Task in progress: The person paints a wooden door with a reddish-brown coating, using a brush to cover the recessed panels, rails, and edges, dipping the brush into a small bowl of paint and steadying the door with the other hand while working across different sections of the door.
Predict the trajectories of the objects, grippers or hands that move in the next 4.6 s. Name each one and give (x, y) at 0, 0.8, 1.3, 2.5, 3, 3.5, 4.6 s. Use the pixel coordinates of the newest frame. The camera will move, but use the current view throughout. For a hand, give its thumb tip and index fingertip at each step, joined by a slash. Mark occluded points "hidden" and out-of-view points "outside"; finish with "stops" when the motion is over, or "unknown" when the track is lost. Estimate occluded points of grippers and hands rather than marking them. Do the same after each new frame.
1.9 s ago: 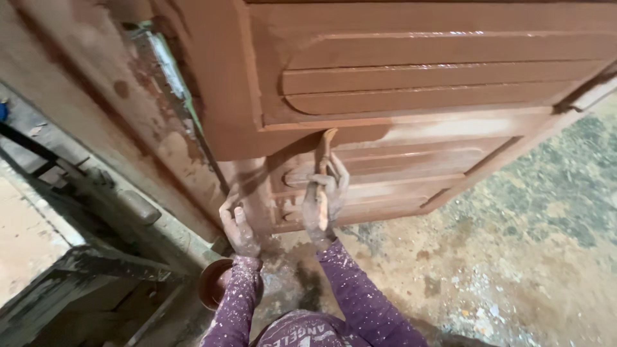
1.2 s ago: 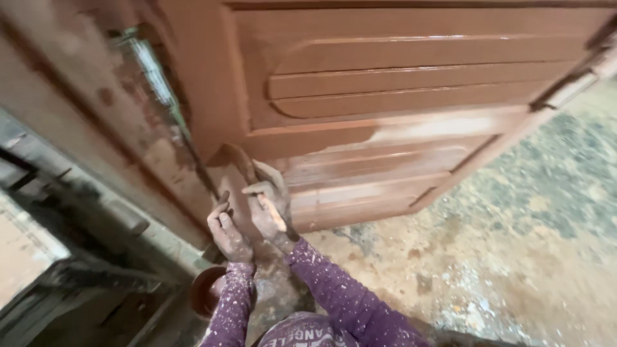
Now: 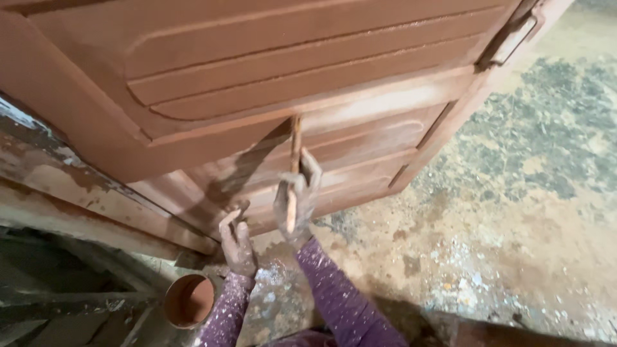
wooden-handled paintbrush: (295, 164) (114, 221) (266, 182) (273, 174) (161, 202) (218, 185) (280, 176)
left hand: (244, 223)/(239, 209) (147, 231)/(149, 221) (201, 218)/(209, 212) (190, 222)/(198, 214) (140, 233)/(163, 220) (150, 231)/(171, 218) (216, 211)/(223, 195)
right hand: (288, 173)/(286, 172) (116, 236)/(102, 228) (262, 186)/(257, 187) (266, 174)/(261, 178) (153, 213)/(145, 209) (213, 196)/(214, 183) (274, 177)/(274, 177)

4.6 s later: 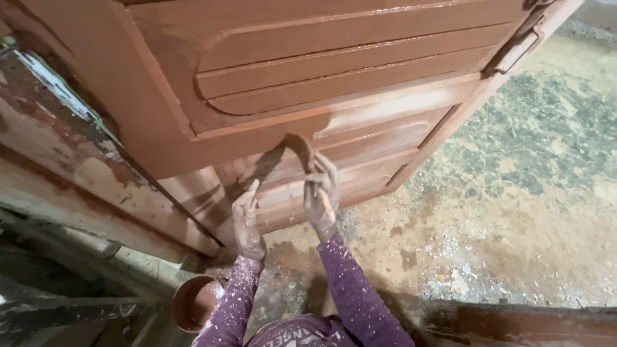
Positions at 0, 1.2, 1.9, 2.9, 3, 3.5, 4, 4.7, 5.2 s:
wooden-handled paintbrush: (312, 172) (319, 166) (316, 169) (326, 162) (321, 165) (320, 157) (279, 174) (304, 183) (270, 183)
left hand: (250, 207)/(252, 192) (256, 215)/(260, 195) (253, 212)/(256, 197) (251, 216)/(254, 200) (251, 216)/(254, 200) (244, 217)/(250, 202) (230, 212)/(233, 204) (213, 208)/(219, 203) (221, 216)/(221, 211)
right hand: (305, 173)/(307, 173) (311, 173)/(309, 176) (313, 173)/(311, 175) (319, 169)/(316, 169) (320, 169)/(316, 169) (314, 165)/(312, 165) (269, 178)/(270, 178) (298, 188)/(297, 186) (265, 195)/(270, 180)

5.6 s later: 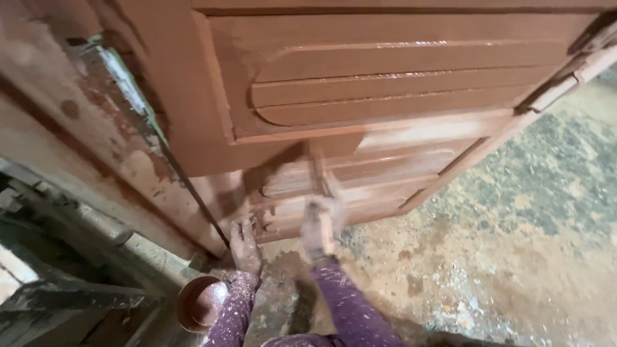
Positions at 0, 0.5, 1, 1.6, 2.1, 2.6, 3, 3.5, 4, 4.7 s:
wooden-handled paintbrush: (321, 191) (245, 195) (301, 188) (179, 198) (327, 186) (239, 206) (352, 185) (312, 182) (236, 222) (355, 273)
left hand: (245, 218)/(251, 214) (194, 237)/(202, 228) (191, 232)/(197, 224) (175, 239)/(182, 230) (214, 230)/(219, 224) (208, 235)/(212, 229) (234, 228)/(237, 224) (213, 238)/(217, 230) (218, 236)/(228, 229) (338, 284)/(348, 281)
right hand: (312, 197)/(312, 192) (239, 204)/(234, 195) (294, 195)/(296, 186) (178, 218)/(173, 215) (321, 188)/(321, 188) (244, 219)/(244, 207) (344, 189)/(346, 188) (301, 190)/(301, 186) (235, 237)/(231, 232) (347, 282)/(351, 281)

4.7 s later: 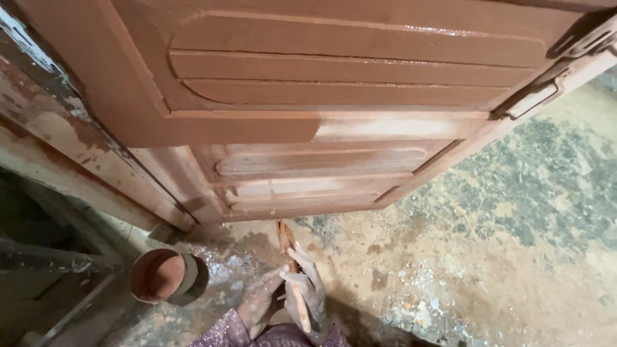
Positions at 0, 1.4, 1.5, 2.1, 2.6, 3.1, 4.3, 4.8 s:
wooden-handled paintbrush: (293, 266) (340, 189) (342, 183) (328, 169) (334, 159) (318, 189) (335, 160) (326, 180)
left hand: (281, 274)/(294, 271) (259, 219)/(267, 213) (266, 219)/(275, 213) (291, 230)/(292, 224) stops
right hand: (285, 274)/(286, 273) (337, 215)/(346, 193) (339, 208)/(348, 185) (323, 197)/(336, 176) (330, 195)/(342, 166) (322, 214)/(324, 187) (335, 195)/(342, 167) (329, 208)/(329, 181)

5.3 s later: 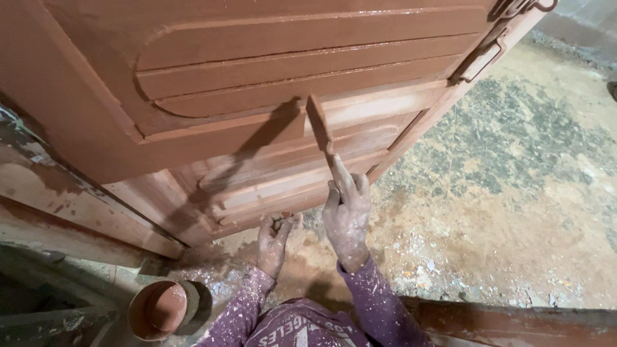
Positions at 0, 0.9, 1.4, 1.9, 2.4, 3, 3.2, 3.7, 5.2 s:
wooden-handled paintbrush: (329, 150) (318, 156) (304, 180) (310, 159) (313, 155) (308, 166) (309, 155) (308, 177) (307, 182)
left hand: (289, 221)/(290, 216) (287, 220)/(288, 216) (277, 219)/(276, 215) (278, 222)/(279, 216) (279, 220)/(280, 217) (278, 221)/(279, 218) (279, 221)/(280, 219) (280, 220)/(279, 216) (287, 223)/(287, 219)
right hand: (334, 185)/(338, 158) (323, 185)/(332, 163) (310, 199)/(313, 185) (316, 189)/(322, 168) (317, 186)/(324, 165) (315, 194)/(321, 174) (315, 185)/(323, 165) (313, 203)/(316, 188) (316, 211)/(316, 187)

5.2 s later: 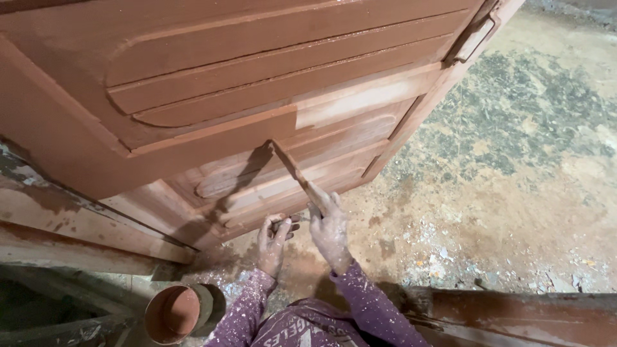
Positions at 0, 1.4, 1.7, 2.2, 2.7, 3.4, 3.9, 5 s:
wooden-handled paintbrush: (302, 180) (270, 190) (328, 165) (299, 175) (177, 214) (309, 170) (344, 161) (335, 165)
left hand: (287, 222)/(288, 218) (289, 218)/(288, 213) (285, 218)/(286, 208) (252, 217)/(249, 208) (186, 237)/(191, 236) (235, 212)/(240, 207) (260, 207)/(264, 201) (286, 199)/(286, 192)
right hand: (314, 208)/(311, 185) (290, 220)/(281, 198) (336, 190)/(338, 169) (307, 204)/(309, 182) (193, 234)/(184, 213) (320, 195)/(322, 175) (347, 186)/(354, 169) (348, 194)/(348, 171)

